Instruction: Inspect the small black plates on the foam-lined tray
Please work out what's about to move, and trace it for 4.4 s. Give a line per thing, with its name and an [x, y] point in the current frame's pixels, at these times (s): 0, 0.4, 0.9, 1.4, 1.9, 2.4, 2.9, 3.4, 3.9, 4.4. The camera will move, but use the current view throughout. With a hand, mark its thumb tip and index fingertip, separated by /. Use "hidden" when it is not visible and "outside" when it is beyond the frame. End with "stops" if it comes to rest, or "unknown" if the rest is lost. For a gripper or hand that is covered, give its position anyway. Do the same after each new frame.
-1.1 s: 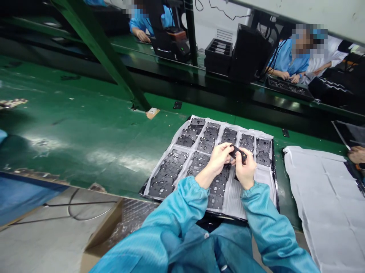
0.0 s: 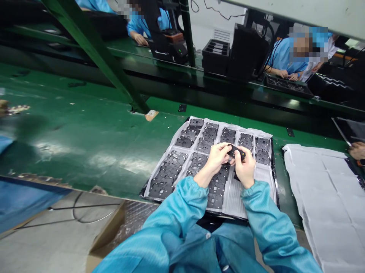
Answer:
left hand: [233, 146]/[232, 148] [233, 146]/[232, 149] [232, 147]/[232, 148] [232, 148]/[233, 149] [233, 146]/[230, 142] [223, 125]/[225, 125] [230, 113]/[230, 111] [225, 143]/[223, 143] [232, 152]/[233, 146] [231, 149]/[232, 146]

